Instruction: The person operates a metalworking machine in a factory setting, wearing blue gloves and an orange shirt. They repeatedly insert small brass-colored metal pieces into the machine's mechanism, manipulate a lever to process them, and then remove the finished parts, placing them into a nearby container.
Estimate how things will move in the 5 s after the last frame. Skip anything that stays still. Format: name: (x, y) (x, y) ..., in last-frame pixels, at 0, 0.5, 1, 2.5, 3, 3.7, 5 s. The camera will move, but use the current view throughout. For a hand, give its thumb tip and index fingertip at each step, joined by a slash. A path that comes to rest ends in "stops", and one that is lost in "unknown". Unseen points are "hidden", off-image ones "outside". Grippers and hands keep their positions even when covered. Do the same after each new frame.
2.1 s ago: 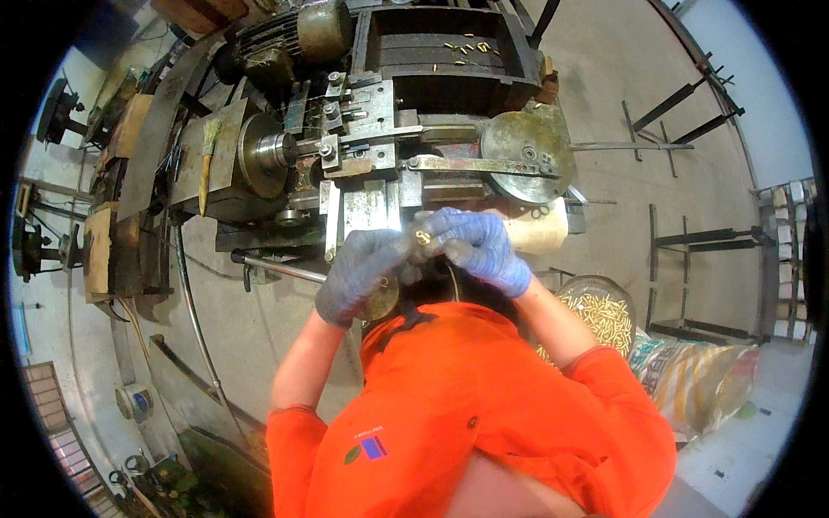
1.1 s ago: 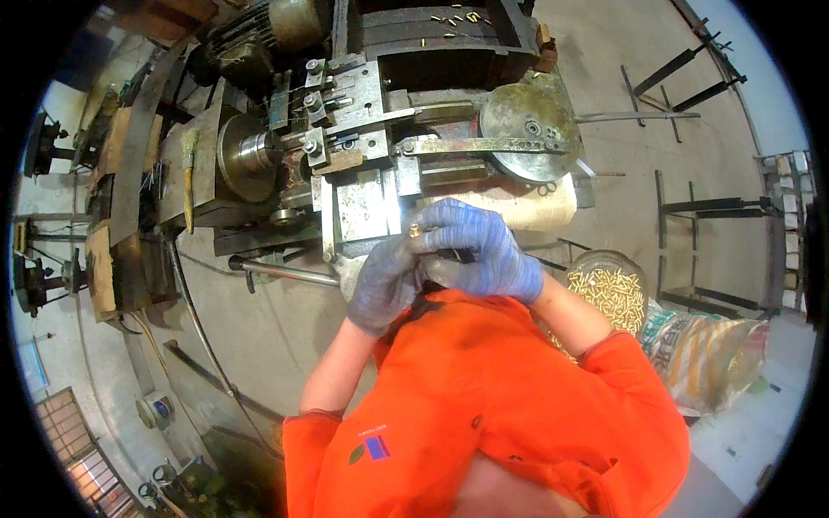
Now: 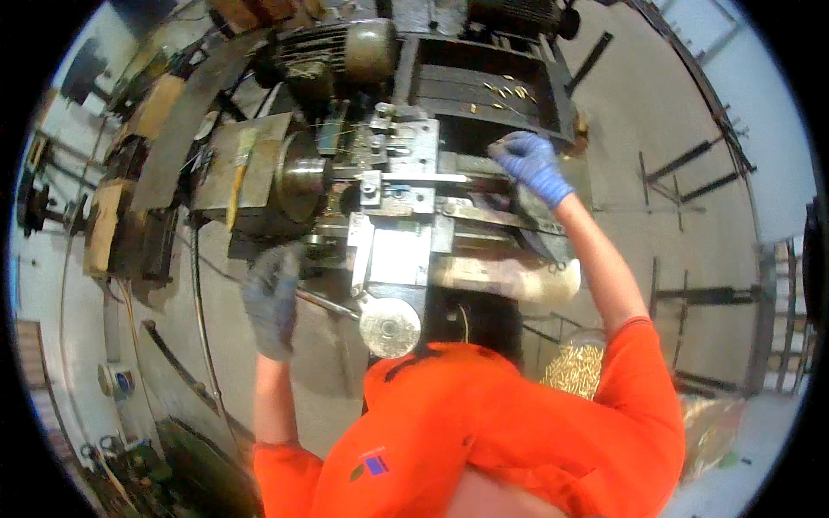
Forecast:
wooden-handled paintbrush: (240, 176) (243, 171) (353, 178) (237, 172) stops
left hand: (294, 255)/(297, 248) (250, 211)/(235, 191) (335, 196)/(340, 181) (233, 178)/(228, 170) (274, 252)/(271, 242) (326, 264)/(322, 264) (440, 270)/(439, 264)
right hand: (494, 153)/(502, 151) (487, 237)/(492, 222) (516, 270)/(519, 261) (554, 300)/(557, 295) (630, 334)/(631, 333) (567, 353)/(576, 355) (588, 306)/(578, 287)

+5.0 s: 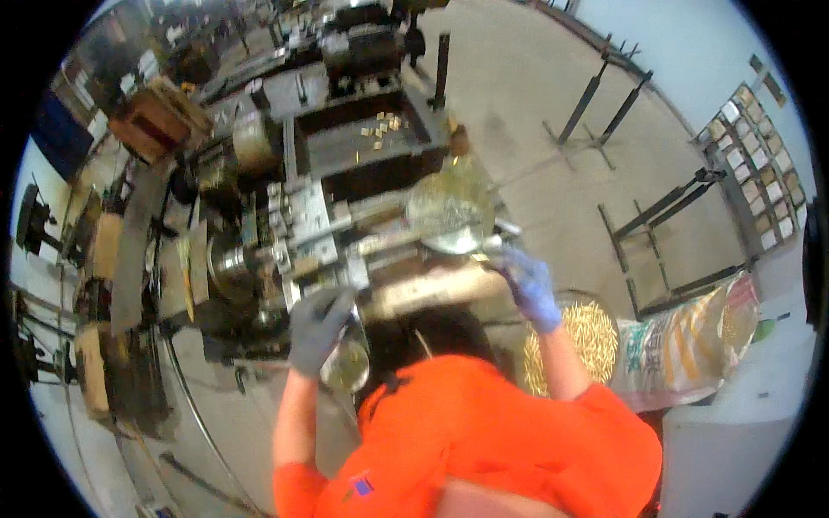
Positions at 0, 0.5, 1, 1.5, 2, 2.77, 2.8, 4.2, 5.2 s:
small brass piece: (479, 258) (422, 294) (433, 301) (433, 313) (429, 305) (427, 303) (428, 303) hidden hidden
left hand: (348, 296)/(351, 293) (410, 292)/(413, 302) (422, 303)/(419, 302) (422, 312)/(417, 325) (406, 304)/(413, 315) (413, 305)/(410, 308) (413, 306)/(410, 309) (414, 312)/(409, 315) (388, 318)/(387, 316)
right hand: (505, 273)/(491, 262) (433, 318)/(425, 299) (433, 335)/(434, 312) (429, 335)/(428, 322) (429, 332)/(428, 317) (410, 342)/(408, 319) (410, 342)/(409, 320) (414, 340)/(417, 330) (391, 335)/(401, 331)

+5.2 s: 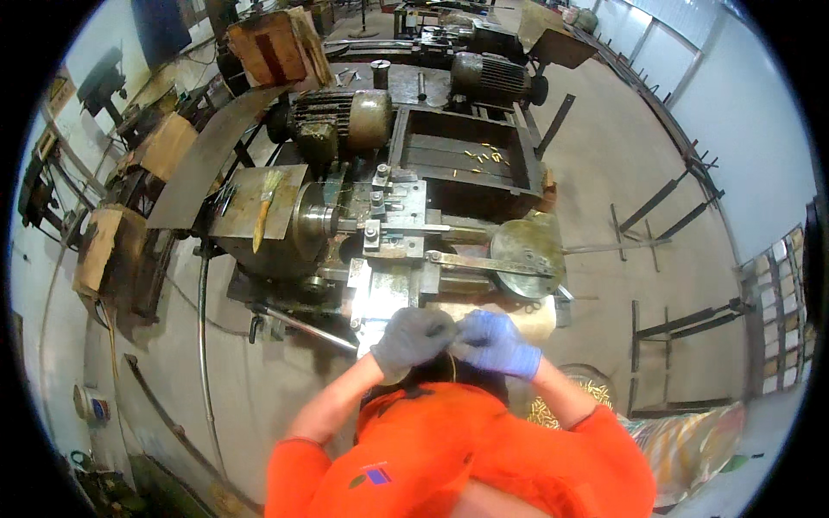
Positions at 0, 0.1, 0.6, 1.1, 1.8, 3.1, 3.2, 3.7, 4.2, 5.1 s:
long steel clamping lever: (203, 347) (203, 347) (203, 347) (202, 341) (199, 332) (177, 296) (173, 295) (177, 316) stops
steel feed lever on large disc: (614, 246) (614, 246) (614, 246) (614, 246) (614, 246) (614, 246) (614, 246) (614, 246) (599, 258) (605, 312)
left hand: (453, 329)/(450, 328) (442, 331)/(441, 327) (188, 355)/(187, 359) (202, 375)/(216, 386) (213, 396)/(208, 403) (186, 336)/(168, 334) (188, 337)/(166, 336) (268, 325)/(259, 319) (254, 320)/(247, 317) (258, 282)/(257, 281)
right hand: (454, 346)/(462, 345) (448, 344)/(455, 344) (354, 251)/(365, 242) (340, 245)/(358, 228) (321, 255)/(342, 234) (465, 254)/(478, 255) (486, 259)/(497, 262) (520, 282)/(531, 284) (571, 263)/(581, 250) (609, 316)/(617, 321)

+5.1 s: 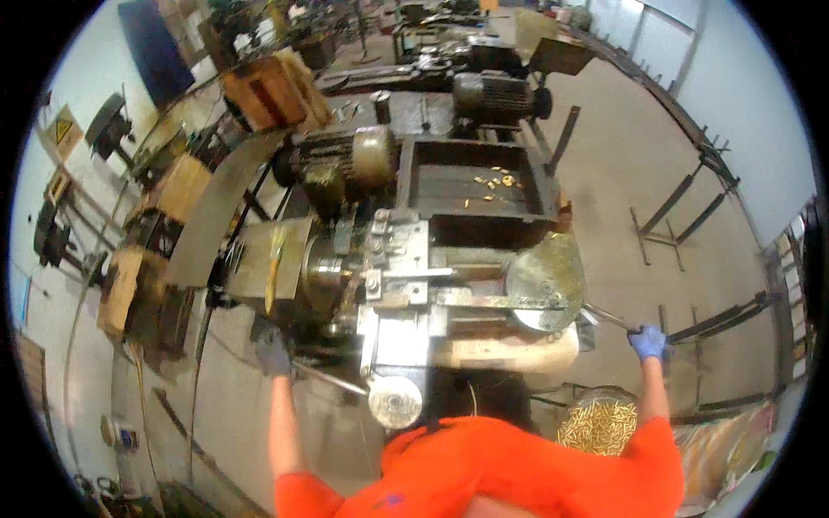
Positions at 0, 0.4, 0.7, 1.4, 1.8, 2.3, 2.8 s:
steel feed lever on large disc: (628, 326) (630, 370) (626, 375) (623, 382) (624, 386) (612, 369) (634, 295)
chrome lever with round hub: (324, 376) (319, 377) (319, 377) (317, 378) (318, 378) (313, 379) (314, 393)
steel tool carriage: (399, 265) (395, 267) (396, 264) (393, 263) (395, 263) (384, 268) (386, 275)
left hand: (276, 331)/(275, 329) (268, 334)/(267, 332) (268, 332)/(268, 331) (267, 331)/(268, 328) (266, 330)/(267, 327) (272, 333)/(273, 336) (272, 359)/(272, 363)
right hand: (632, 333)/(640, 336) (651, 400)/(660, 403) (647, 411)/(655, 414) (640, 418)/(648, 423) (640, 424)/(647, 425) (615, 374)/(625, 368) (640, 299)/(649, 290)

